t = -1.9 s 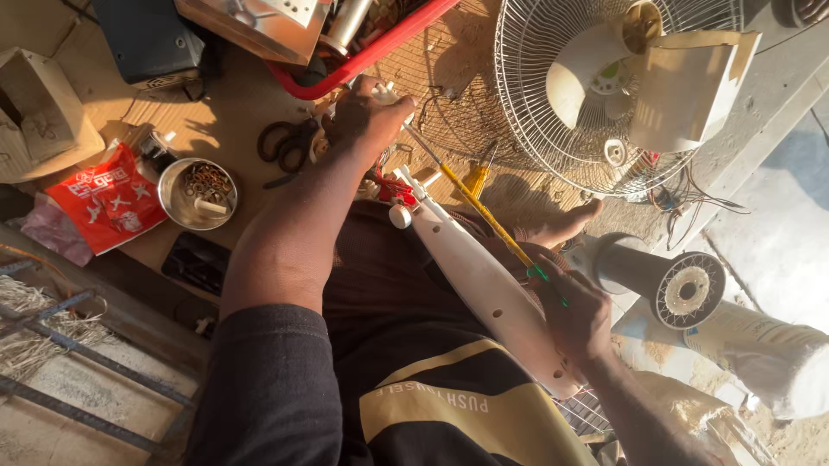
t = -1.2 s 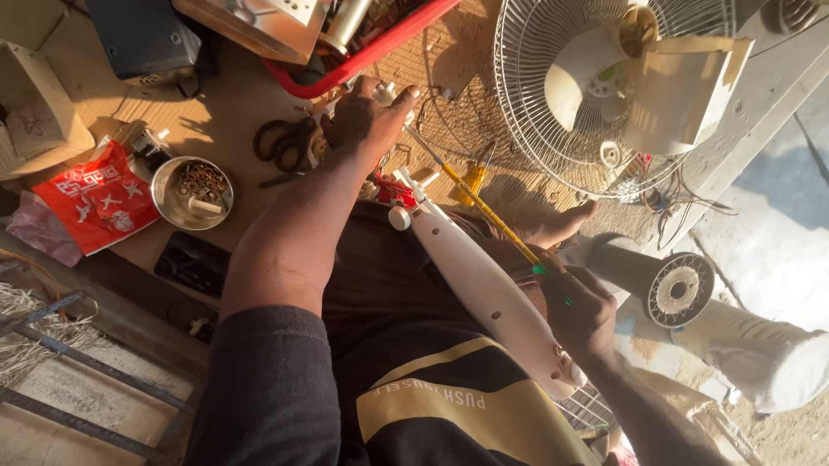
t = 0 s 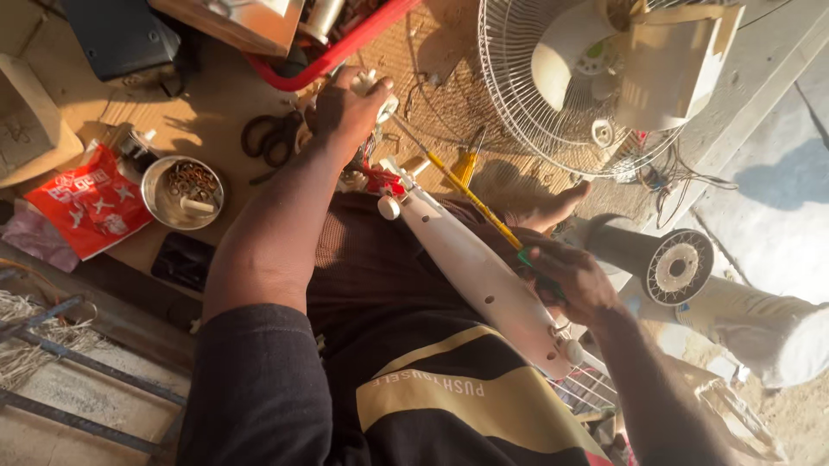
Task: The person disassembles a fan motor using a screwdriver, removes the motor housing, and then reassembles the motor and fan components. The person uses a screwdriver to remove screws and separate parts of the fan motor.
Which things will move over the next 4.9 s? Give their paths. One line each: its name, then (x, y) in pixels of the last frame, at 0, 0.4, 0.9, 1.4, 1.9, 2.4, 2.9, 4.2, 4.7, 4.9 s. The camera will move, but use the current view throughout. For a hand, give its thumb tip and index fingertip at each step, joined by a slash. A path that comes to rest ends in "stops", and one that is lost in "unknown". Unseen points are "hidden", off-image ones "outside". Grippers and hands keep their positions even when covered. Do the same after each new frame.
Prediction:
long yellow screwdriver with green handle: (478, 205) (472, 213) (475, 226) (468, 213) (459, 217) (494, 169) (449, 113) (481, 112) stops
fan motor on white stand column: (409, 199) (408, 210) (400, 212) (408, 208) (393, 210) (400, 216) (401, 206) (408, 193) stops
left hand: (391, 88)/(367, 79) (395, 96)/(362, 88) (392, 102)/(364, 89) (394, 100)/(364, 97) (381, 116)/(375, 104) (379, 94)/(364, 89) (382, 102)/(370, 80) (408, 89)/(403, 69) (418, 206)/(423, 203) (435, 222)/(436, 210)
right hand: (536, 261)/(519, 240) (523, 273)/(523, 252) (535, 261)/(522, 276) (522, 279)/(517, 258) (519, 277)/(512, 282) (533, 225)/(532, 209) (455, 168)/(456, 170) (423, 149)/(415, 149) (416, 170)/(412, 149) (423, 153)/(416, 154)

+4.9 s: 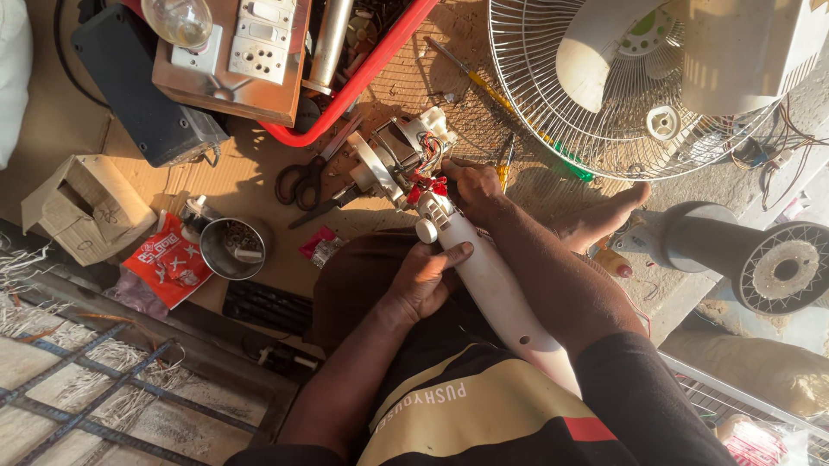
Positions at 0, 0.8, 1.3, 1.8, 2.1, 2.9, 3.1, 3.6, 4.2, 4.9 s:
left hand: (464, 250)/(465, 233) (476, 240)/(474, 227) (299, 213)/(295, 209) (331, 181)/(326, 173) (333, 170)/(327, 166) (306, 184)/(306, 178) (307, 200)/(305, 187) (323, 201)/(315, 185) (327, 193)/(320, 179) (313, 160)/(309, 167)
right hand: (450, 166)/(444, 166) (442, 165)/(436, 166) (443, 197)/(433, 177) (484, 215)/(487, 195) (501, 209)/(497, 196) (511, 173)/(512, 162) (507, 173)/(509, 160) (507, 179)/(510, 170) stops

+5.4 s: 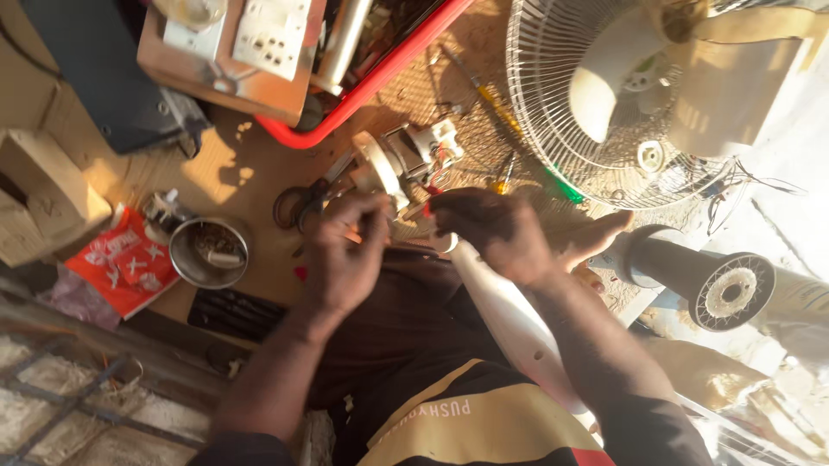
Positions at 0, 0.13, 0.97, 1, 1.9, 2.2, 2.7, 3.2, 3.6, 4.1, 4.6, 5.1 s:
fan motor on white stand column: (447, 236) (447, 236) (447, 236) (447, 236) (447, 236) (429, 229) (423, 231) stops
small metal screw: hidden (436, 230) (506, 233) (506, 234) (491, 221) hidden hidden hidden hidden hidden hidden hidden
left hand: (380, 215)/(386, 204) (434, 221)/(438, 213) (480, 229)/(486, 216) (480, 230)/(486, 217) (480, 235)/(488, 217) (409, 201)/(374, 158) (420, 208)/(362, 158) (417, 210)/(358, 157) (415, 213)/(364, 157) (415, 213)/(360, 160) (411, 215)/(366, 160) (418, 214)/(373, 162)
right hand: (450, 224)/(440, 207) (443, 227)/(437, 203) (530, 244)/(511, 226) (530, 245)/(512, 227) (504, 225)/(495, 212) (468, 182)/(464, 174) (450, 169)/(450, 165) (451, 167)/(445, 170) (451, 168)/(444, 170) (450, 167)/(441, 177) (448, 167)/(443, 173) (450, 166)/(443, 170)

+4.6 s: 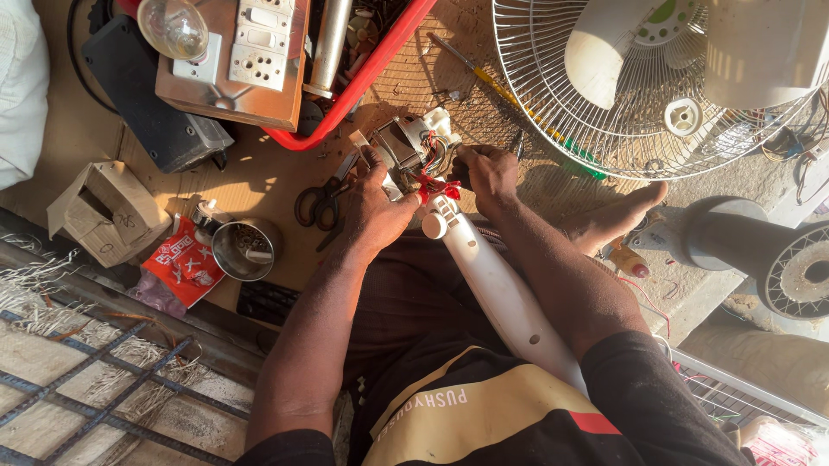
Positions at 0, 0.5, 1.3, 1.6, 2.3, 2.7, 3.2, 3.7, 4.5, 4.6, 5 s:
short yellow screwdriver: (518, 148) (518, 148) (518, 148) (520, 190) (485, 185) (484, 181) (486, 179) (489, 177) (484, 178) stops
left hand: (417, 198)/(372, 145) (422, 197)/(379, 147) (422, 202)/(389, 161) (429, 170)/(377, 121) (435, 160)/(387, 122) (435, 160)/(386, 122) (432, 164)/(386, 125) stops
right hand: (462, 148)/(459, 155) (464, 147)/(459, 152) (515, 177)/(547, 168) (501, 178)/(530, 175) (482, 191)/(486, 176) (478, 192)/(484, 175) (488, 177)/(475, 185) (474, 185)/(476, 172) (484, 166)/(472, 180) (476, 186)/(481, 175) (480, 175)/(478, 175)

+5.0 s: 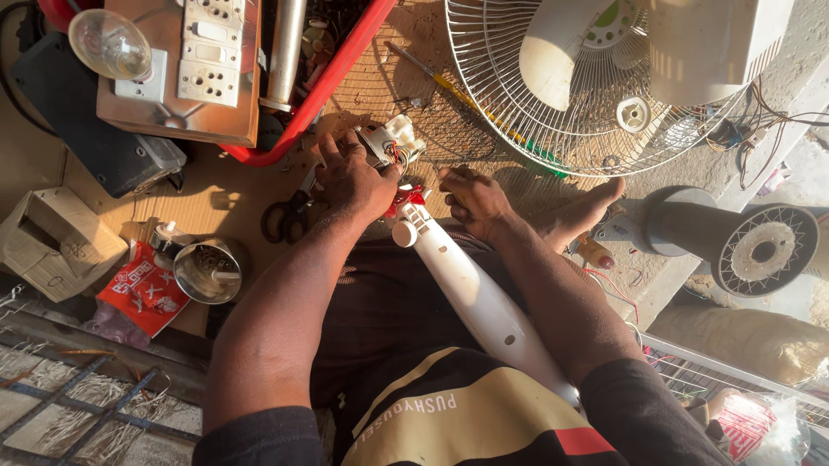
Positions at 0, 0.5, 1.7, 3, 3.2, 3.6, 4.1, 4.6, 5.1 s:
short yellow screwdriver: (446, 183) (444, 171) (447, 169) (450, 171) (452, 167) (449, 167) (467, 164) (473, 201) (473, 201)
left hand: (398, 172)/(348, 129) (399, 169)/(349, 126) (393, 171)/(348, 125) (393, 168)/(340, 125) (389, 157)/(339, 116) (393, 161)/(341, 120) (377, 162)/(331, 124) (356, 166)/(366, 154) (262, 190)/(258, 175)
right hand: (447, 176)/(445, 175) (446, 179)/(445, 164) (447, 174)/(446, 173) (445, 180)/(452, 168) (454, 162)/(455, 168) (441, 173)/(449, 157) (467, 162)/(466, 168) (417, 260)/(419, 224) (428, 294)/(432, 163)

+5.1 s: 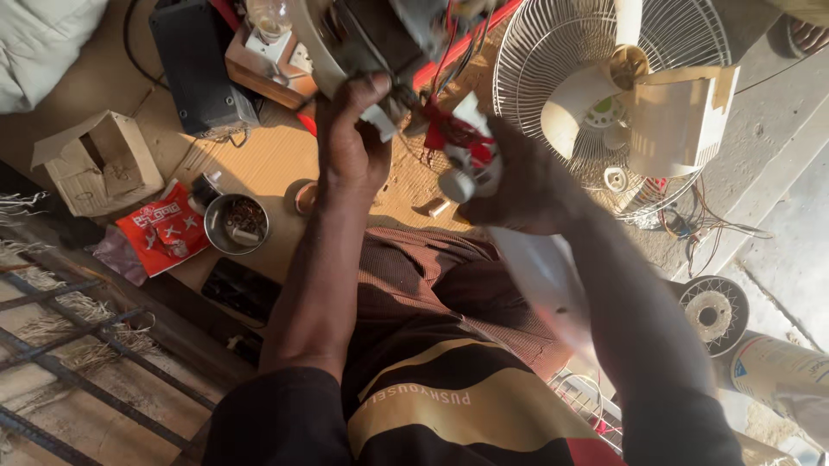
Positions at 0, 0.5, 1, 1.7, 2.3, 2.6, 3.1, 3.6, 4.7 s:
fan motor on white stand column: (469, 149) (489, 141) (470, 172) (382, 240) (343, 175) (344, 184) (452, 125) (482, 146) (479, 152)
white plastic motor cover: (680, 122) (680, 122) (680, 122) (692, 149) (730, 137) (819, 192) (573, 147) (544, 145) (592, 149)
left hand: (370, 100)/(370, 92) (461, 229)/(321, 67) (447, 255)/(378, 127) (393, 242)/(372, 150) (365, 251)/(353, 174) (374, 244)/(369, 168) (444, 226)/(351, 107) (462, 241)/(372, 110) (470, 247)/(376, 114)
right hand: (464, 218)/(488, 123) (457, 258)/(507, 143) (508, 161)/(513, 139) (786, 183)/(691, 201) (789, 184)/(742, 157) outside (659, 211)/(610, 152) (604, 200)/(561, 130) (667, 221)/(639, 136)

